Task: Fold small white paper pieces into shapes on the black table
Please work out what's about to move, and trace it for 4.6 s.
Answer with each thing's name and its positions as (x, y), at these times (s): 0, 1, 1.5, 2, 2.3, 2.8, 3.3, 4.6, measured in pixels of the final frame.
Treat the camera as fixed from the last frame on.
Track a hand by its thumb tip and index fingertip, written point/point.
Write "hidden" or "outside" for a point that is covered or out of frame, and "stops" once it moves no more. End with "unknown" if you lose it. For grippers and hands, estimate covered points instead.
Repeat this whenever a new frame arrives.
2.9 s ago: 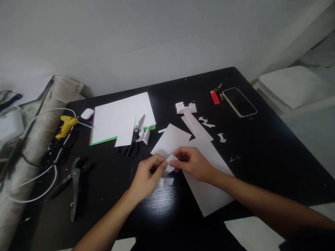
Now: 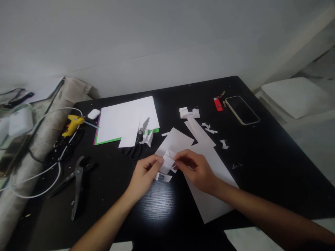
small folded white paper strip: (166, 166) (170, 171) (171, 173) (172, 173) (173, 176) (174, 177) (173, 175) (169, 158)
left hand: (164, 159)/(165, 168) (166, 166)/(166, 163) (166, 168)/(166, 167) (168, 165)/(162, 161) (167, 166)/(169, 166) (168, 164)/(166, 161) (167, 163)/(166, 170) (160, 161)/(157, 154)
right hand: (175, 163)/(175, 160) (173, 167)/(172, 165) (174, 166)/(174, 165) (173, 166)/(176, 157) (171, 164)/(172, 166) (172, 163)/(171, 167) (170, 166)/(172, 169) (171, 164)/(176, 160)

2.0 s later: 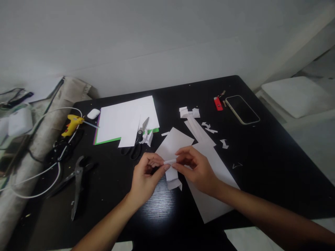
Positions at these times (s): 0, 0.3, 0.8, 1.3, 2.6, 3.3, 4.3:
small folded white paper strip: (172, 173) (173, 176) (174, 177) (173, 175) (169, 157) stops
left hand: (168, 165)/(162, 161) (167, 166)/(169, 165) (168, 164)/(166, 161) (167, 163)/(166, 170) (160, 160)/(157, 154) (168, 162)/(166, 165) (169, 163)/(168, 158)
right hand: (172, 166)/(176, 156) (171, 164)/(172, 165) (172, 162)/(171, 167) (170, 166)/(172, 169) (171, 164)/(175, 160) (171, 163)/(172, 160) (171, 163)/(171, 158)

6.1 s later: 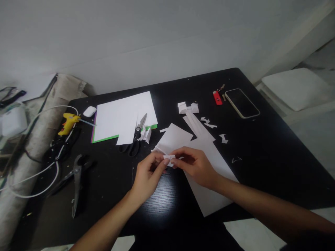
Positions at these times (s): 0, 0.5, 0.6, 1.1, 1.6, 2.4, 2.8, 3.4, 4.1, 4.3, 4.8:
small folded white paper strip: (167, 158) (169, 160) (169, 160) (172, 166) (171, 163) (169, 161) stops
left hand: (168, 160)/(167, 162) (166, 163)/(168, 155) (165, 163)/(167, 157) (170, 171)/(172, 169) (168, 171)/(172, 173) (167, 164)/(164, 159) (167, 158)/(165, 159) (166, 159)/(164, 162) (166, 160)/(165, 162) stops
right hand: (171, 161)/(169, 157) (171, 160)/(169, 153) (172, 159)/(170, 151) (171, 160)/(169, 155) (171, 161)/(169, 157) (169, 168)/(167, 158) (171, 166)/(170, 154) (171, 166)/(167, 166) (171, 167)/(168, 168) (170, 167)/(167, 168) (171, 166)/(168, 164)

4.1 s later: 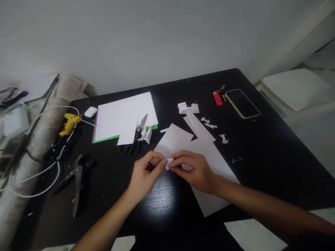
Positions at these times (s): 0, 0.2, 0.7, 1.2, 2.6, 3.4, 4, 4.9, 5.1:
small folded white paper strip: (169, 163) (169, 163) (169, 161) (169, 161) (167, 159) (168, 154) (168, 151) (171, 150) (171, 150)
right hand: (171, 167)/(168, 168) (171, 167)/(167, 168) (172, 166)/(168, 164) (172, 165)/(169, 164) (172, 166)/(171, 159) (170, 165)/(170, 162) (170, 163)/(173, 158) (170, 165)/(172, 158) (169, 167)/(170, 157)

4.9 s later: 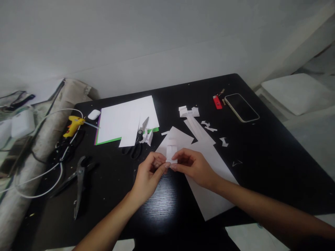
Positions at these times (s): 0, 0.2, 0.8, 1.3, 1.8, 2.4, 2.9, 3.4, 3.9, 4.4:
small folded white paper strip: (172, 153) (172, 152) (170, 154) (171, 153) (171, 154) (171, 156) (171, 156) (171, 153) (173, 160) (173, 157)
right hand: (171, 168)/(173, 161) (170, 169)/(171, 160) (171, 168)/(170, 159) (172, 166)/(170, 160) (172, 164)/(171, 162) (172, 164)/(172, 163) (171, 163)/(171, 162) (172, 164)/(172, 158) (174, 156)/(176, 148) (174, 156)/(179, 152)

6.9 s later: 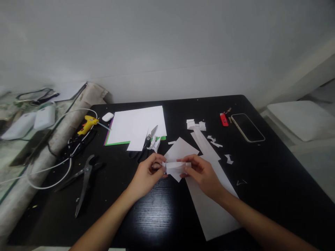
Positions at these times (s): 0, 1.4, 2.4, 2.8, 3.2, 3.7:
small folded white paper strip: (175, 168) (171, 170) (178, 165) (173, 163) (167, 163) hidden
small rectangular white paper sheet: (181, 156) (181, 156) (181, 156) (184, 156) (185, 140) (175, 157)
crumpled folded white paper piece: (155, 144) (155, 144) (177, 123) stops
left hand: (167, 169)/(166, 162) (163, 168)/(165, 166) (177, 155)/(182, 135) (172, 167)/(173, 155) (165, 162)/(166, 156) (167, 161)/(169, 156)
right hand: (182, 166)/(182, 163) (179, 168)/(178, 164) (187, 155)/(187, 144) (192, 153)/(188, 149) (197, 145)/(203, 135) (187, 161)/(189, 143)

